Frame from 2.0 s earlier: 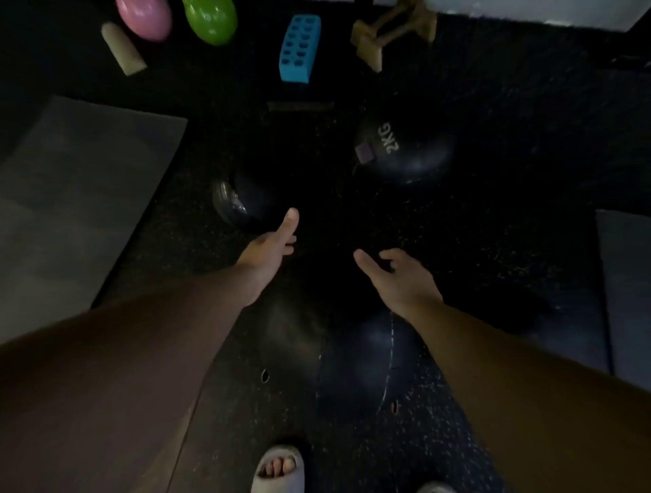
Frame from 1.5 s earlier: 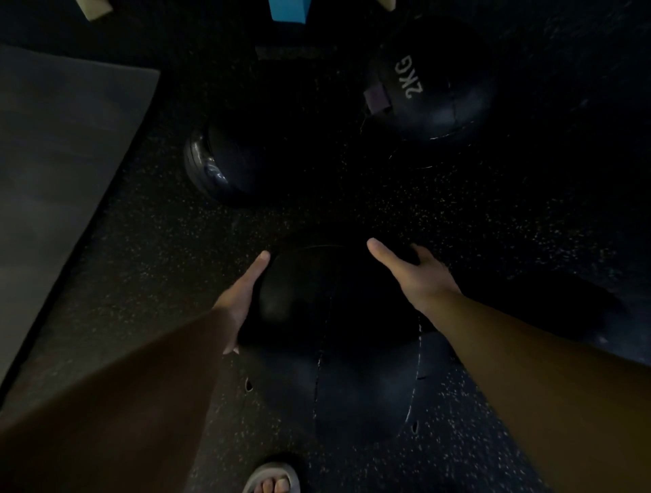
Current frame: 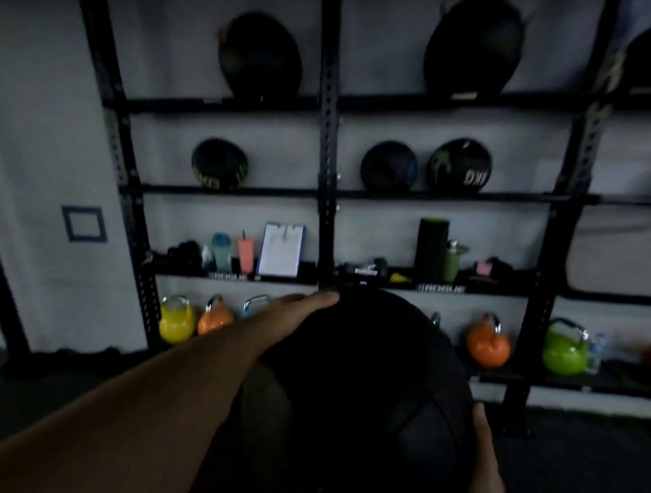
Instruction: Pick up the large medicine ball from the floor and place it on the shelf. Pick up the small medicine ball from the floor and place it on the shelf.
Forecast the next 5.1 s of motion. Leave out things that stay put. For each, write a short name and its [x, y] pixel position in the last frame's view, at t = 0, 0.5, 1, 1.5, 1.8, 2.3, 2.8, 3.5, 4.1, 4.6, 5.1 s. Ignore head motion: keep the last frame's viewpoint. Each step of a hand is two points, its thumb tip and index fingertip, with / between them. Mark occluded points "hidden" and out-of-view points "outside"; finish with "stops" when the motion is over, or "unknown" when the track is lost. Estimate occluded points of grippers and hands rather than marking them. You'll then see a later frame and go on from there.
large black medicine ball: [356, 396] [461, 117] [415, 73] [402, 28] [406, 23] [387, 44] [393, 50] [381, 58] stops
left hand: [346, 300]/[339, 317] outside/[451, 26] outside outside outside [400, 3]/[380, 4] [410, 27]/[389, 3] [373, 112]/[363, 101] [372, 194]/[346, 189] [375, 293]/[345, 282] [275, 436]/[259, 424]

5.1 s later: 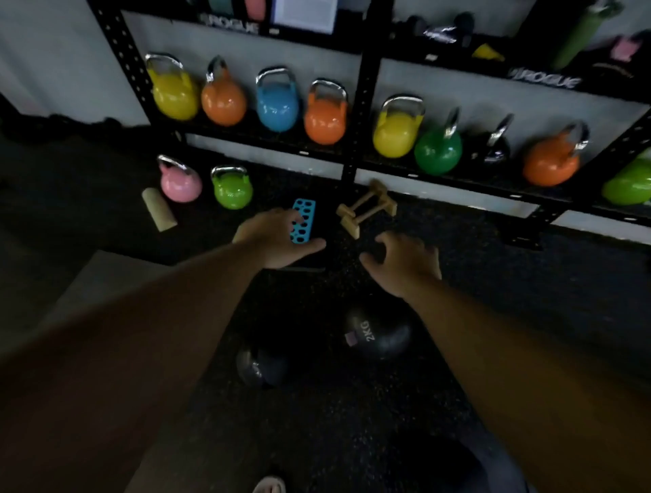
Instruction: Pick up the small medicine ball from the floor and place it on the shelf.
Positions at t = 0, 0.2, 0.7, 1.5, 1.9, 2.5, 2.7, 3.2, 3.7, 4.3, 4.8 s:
small glossy black medicine ball: [261, 364] [261, 364] [261, 364] [264, 358] [271, 326] outside hidden hidden outside outside outside
left hand: [324, 248]/[301, 230] [284, 296]/[267, 283] [252, 330]/[239, 335] [252, 338]/[243, 346] [255, 303]/[243, 309] outside unknown
right hand: [352, 258]/[368, 247] [296, 301]/[311, 289] [260, 341]/[274, 323] [260, 344]/[277, 325] [266, 309]/[284, 290] outside unknown

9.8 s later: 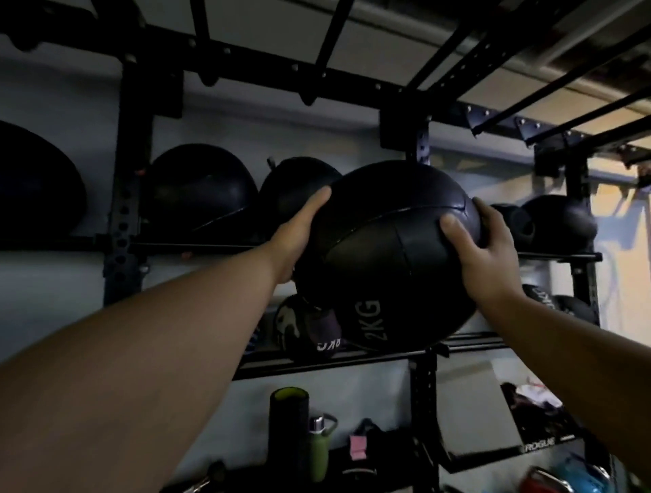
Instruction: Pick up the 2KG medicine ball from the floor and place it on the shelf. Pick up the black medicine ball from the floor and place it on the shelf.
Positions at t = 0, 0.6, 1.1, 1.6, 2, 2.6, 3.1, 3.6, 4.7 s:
2KG medicine ball with purple tag: [392, 256] [415, 205] [414, 216] [407, 215] [399, 216] [385, 212] stops
left hand: [331, 190]/[341, 214] [395, 164]/[398, 179] [417, 175]/[400, 176] [414, 220]/[405, 182] [399, 221]/[389, 195] [378, 261]/[361, 241] [408, 312]/[372, 280] outside unknown
right hand: [447, 215]/[469, 193] [459, 194]/[480, 185] [440, 205]/[446, 196] [429, 189]/[431, 189] [399, 222]/[407, 200] [459, 267]/[474, 254] [600, 344]/[622, 323] outside unknown

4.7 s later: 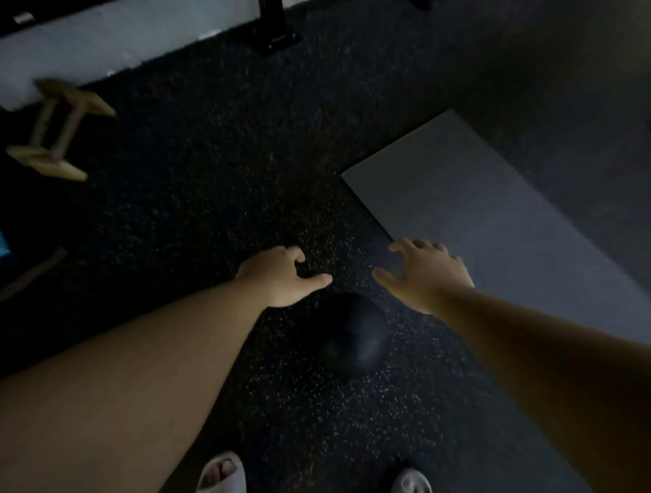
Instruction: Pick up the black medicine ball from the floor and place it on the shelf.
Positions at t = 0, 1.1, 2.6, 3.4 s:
left hand: [336, 274]/[304, 260] [324, 310]/[333, 322] unknown
right hand: [371, 266]/[390, 242] [340, 333]/[363, 294] unknown

